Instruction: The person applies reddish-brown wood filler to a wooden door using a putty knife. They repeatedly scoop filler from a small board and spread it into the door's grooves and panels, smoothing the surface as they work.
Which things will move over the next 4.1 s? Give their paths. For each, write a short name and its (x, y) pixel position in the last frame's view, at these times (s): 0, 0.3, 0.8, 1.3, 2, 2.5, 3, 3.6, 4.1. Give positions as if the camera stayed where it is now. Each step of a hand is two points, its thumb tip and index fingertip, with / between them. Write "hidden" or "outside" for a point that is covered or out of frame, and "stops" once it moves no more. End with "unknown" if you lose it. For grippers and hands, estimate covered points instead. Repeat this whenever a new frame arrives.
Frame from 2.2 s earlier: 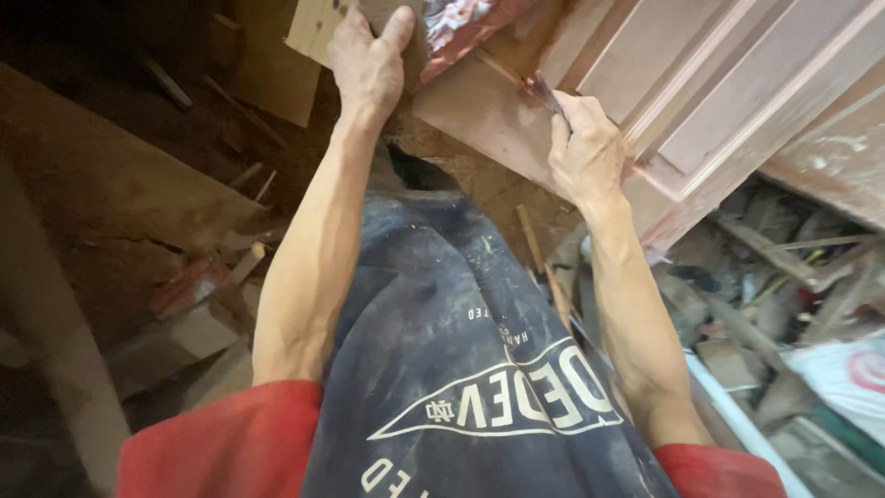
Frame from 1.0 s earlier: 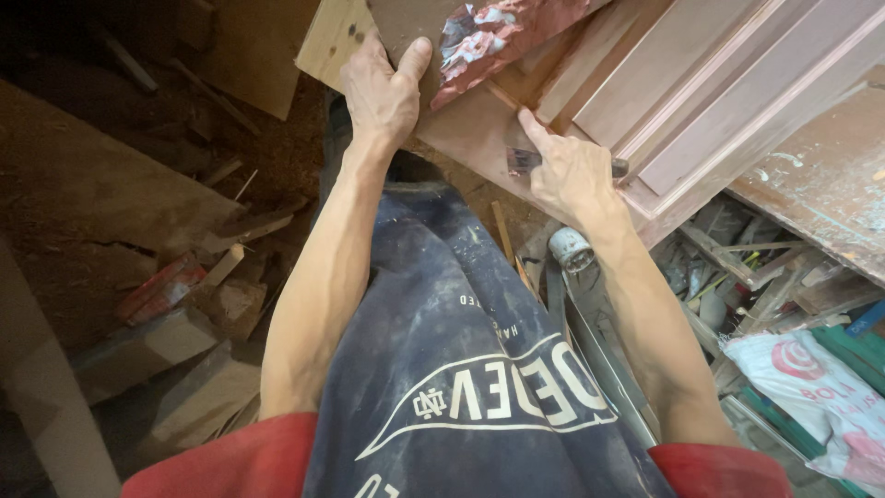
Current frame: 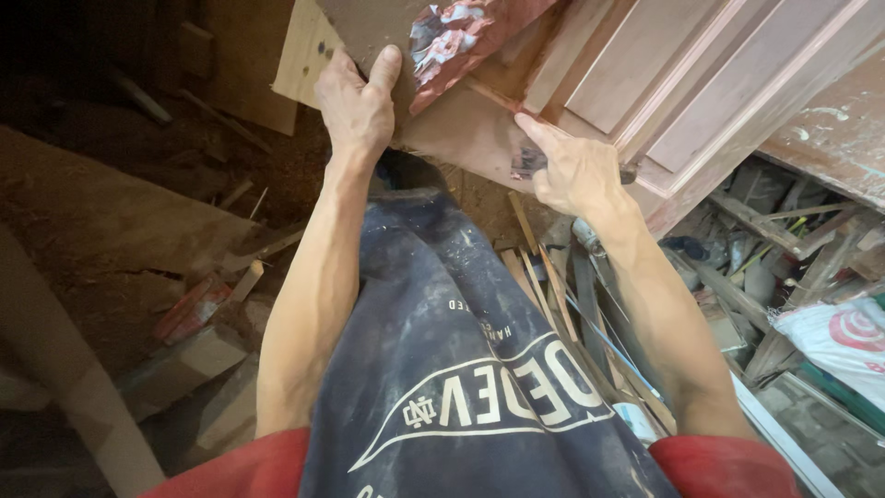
small brown board with wood filler: (422, 33) (420, 33) (405, 30) outside outside outside outside outside outside
putty knife: (532, 162) (523, 151) (512, 178) (548, 148) (505, 133) (517, 122) (498, 155) (509, 12) (528, 7)
left hand: (392, 47)/(375, 43) (392, 48)/(377, 38) (385, 52)/(372, 46) (374, 41)/(364, 36) (349, 34)/(346, 39) (361, 45)/(356, 35) (364, 49)/(359, 46) (362, 56)/(353, 54) (363, 50)/(352, 49)
right hand: (550, 171)/(523, 108) (539, 163)/(516, 102) (526, 188)/(531, 106) (548, 172)/(553, 127) (493, 151)/(516, 125) (491, 143)/(513, 115) (488, 162)/(492, 132) (528, 39)/(510, 10) (554, 40)/(529, 6)

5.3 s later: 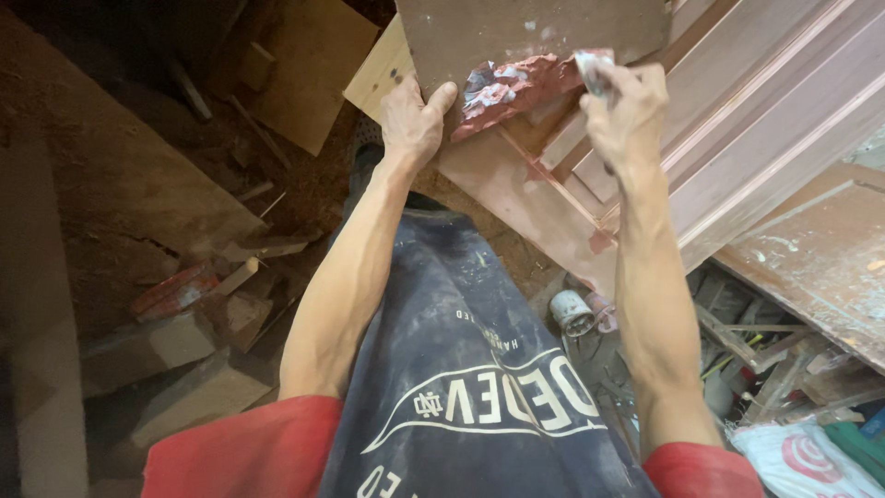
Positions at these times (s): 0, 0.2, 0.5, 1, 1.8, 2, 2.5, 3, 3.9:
small brown board with wood filler: (519, 41) (517, 59) (483, 71) (470, 46) (460, 43) (458, 54) (448, 73) (453, 82) (457, 81)
putty knife: (596, 77) (580, 94) (564, 201) (547, 192) (532, 200) (539, 198) (534, 194) (523, 201) (512, 216)
left hand: (450, 88)/(436, 79) (452, 89)/(433, 84) (445, 92)/(431, 83) (448, 85)/(441, 70) (433, 83)/(428, 74) (432, 87)/(429, 80) (430, 90)/(422, 89) (434, 96)/(423, 92) (434, 97)/(421, 88)
right hand: (589, 104)/(594, 73) (575, 116)/(576, 90) (549, 205)/(558, 178) (523, 204)/(546, 189) (513, 211)/(531, 195) (516, 213)/(533, 196) (530, 226)/(526, 201) (511, 221)/(523, 198) (500, 228)/(510, 204)

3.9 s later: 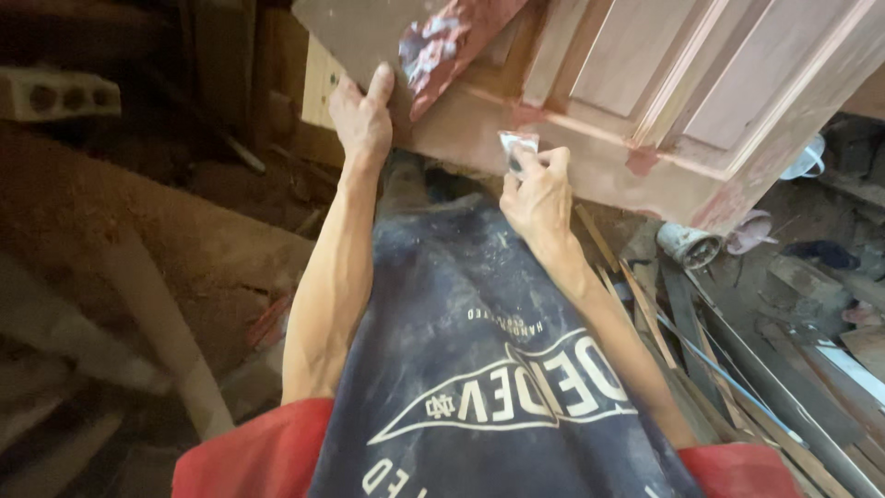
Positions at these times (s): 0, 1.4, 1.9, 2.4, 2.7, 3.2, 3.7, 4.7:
small brown board with wood filler: (404, 36) (388, 50) (396, 64) (395, 43) (392, 45) (397, 39) (396, 35) (417, 43)
putty knife: (520, 152) (571, 106) (578, 106) (542, 155) (526, 158) (528, 153) (534, 149) (534, 150)
right hand: (512, 170)/(512, 140) (569, 129)/(577, 89) (579, 129)/(584, 95) (562, 154)/(558, 106) (546, 162)/(549, 110) (549, 156)/(550, 105) (552, 154)/(549, 110) (552, 151)/(537, 94)

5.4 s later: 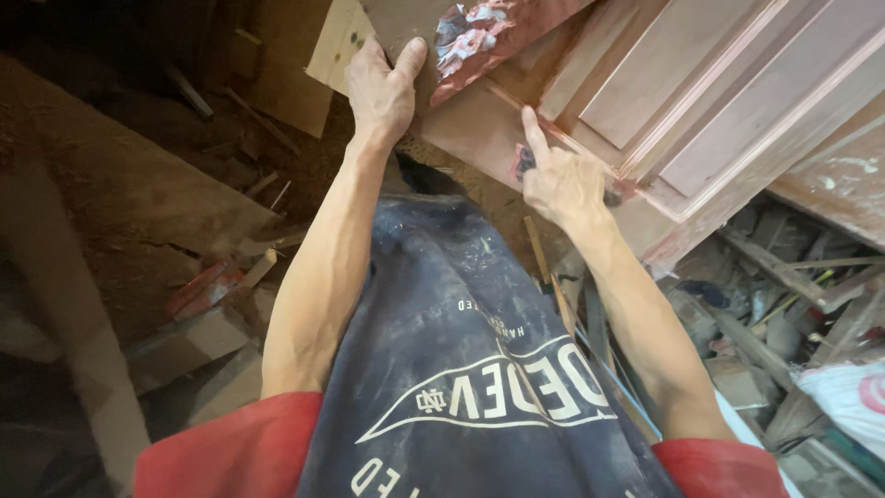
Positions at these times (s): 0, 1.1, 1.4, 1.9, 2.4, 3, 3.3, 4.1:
small brown board with wood filler: (454, 30) outside outside outside outside outside outside outside
putty knife: (527, 165) (547, 130) (551, 132) (547, 121) (619, 152) (647, 118) (639, 106) (499, 72)
left hand: (419, 40)/(403, 36) (424, 27)/(418, 15) (420, 26)/(414, 16) (428, 31)/(421, 21) (420, 33)/(413, 18) (409, 40)/(406, 25) (412, 20)/(426, 25) (329, 77)/(326, 63)
right hand: (537, 169)/(530, 107) (524, 149)/(551, 129) (527, 144)/(554, 123) (541, 157)/(539, 123) (611, 179)/(623, 151) (637, 135)/(651, 111) (629, 119)/(638, 97) (507, 104)/(503, 70)

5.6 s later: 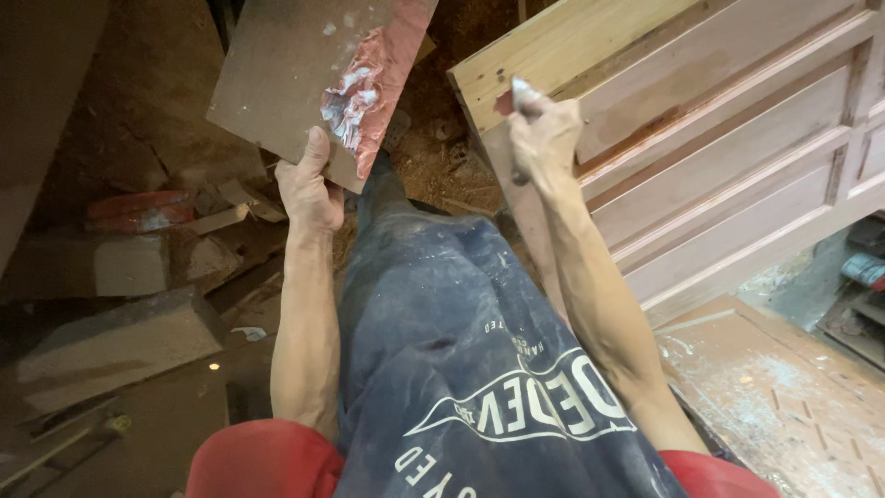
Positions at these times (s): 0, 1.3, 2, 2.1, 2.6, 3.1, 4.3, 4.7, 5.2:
small brown board with wood filler: (318, 72) (324, 87) (338, 99) (333, 100) (337, 95) (350, 76) (331, 88) (335, 78) (336, 60)
putty knife: (524, 102) (464, 125) (490, 87) (487, 112) (515, 119) (537, 67) outside outside (540, 44)
left hand: (316, 132)/(313, 115) (318, 141)/(322, 131) (332, 144)/(329, 133) (331, 148)/(330, 137) (333, 141)/(327, 129) (333, 140)/(330, 131) (327, 159)/(325, 145) (328, 161)/(322, 148) (322, 157)/(317, 144)
right hand: (520, 121)/(519, 103) (464, 142)/(463, 122) (500, 106)/(488, 90) (494, 137)/(485, 123) (521, 133)/(511, 122) (538, 68)/(537, 49) (553, 39)/(555, 13) (526, 26)/outside (520, 74)/(531, 39)

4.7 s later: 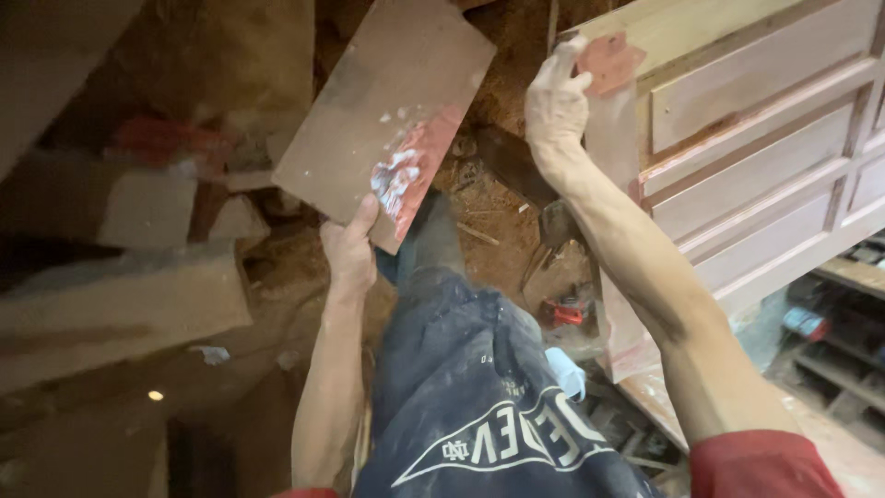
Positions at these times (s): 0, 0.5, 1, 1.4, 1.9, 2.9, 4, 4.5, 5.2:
small brown board with wood filler: (387, 122) (391, 105) (399, 108) (406, 112) (414, 112) (407, 118) (487, 93) (549, 94) (568, 66)
putty knife: (566, 44) (574, 102) (579, 145) (591, 117) (553, 145) (571, 130) (559, 190) (565, 202) (595, 202)
left hand: (373, 199)/(365, 184) (369, 195)/(361, 180) (374, 191)/(368, 177) (380, 190)/(373, 175) (383, 192)/(376, 176) (371, 192)/(364, 177) (432, 175)/(429, 162) (479, 167)/(480, 161) (490, 146)/(485, 133)
right hand: (563, 85)/(573, 47) (551, 127)/(565, 96) (582, 170)/(583, 139) (595, 143)/(593, 120) (559, 162)/(557, 143) (554, 146)/(572, 122) (559, 212)/(566, 186) (572, 221)/(575, 200) (585, 215)/(601, 198)

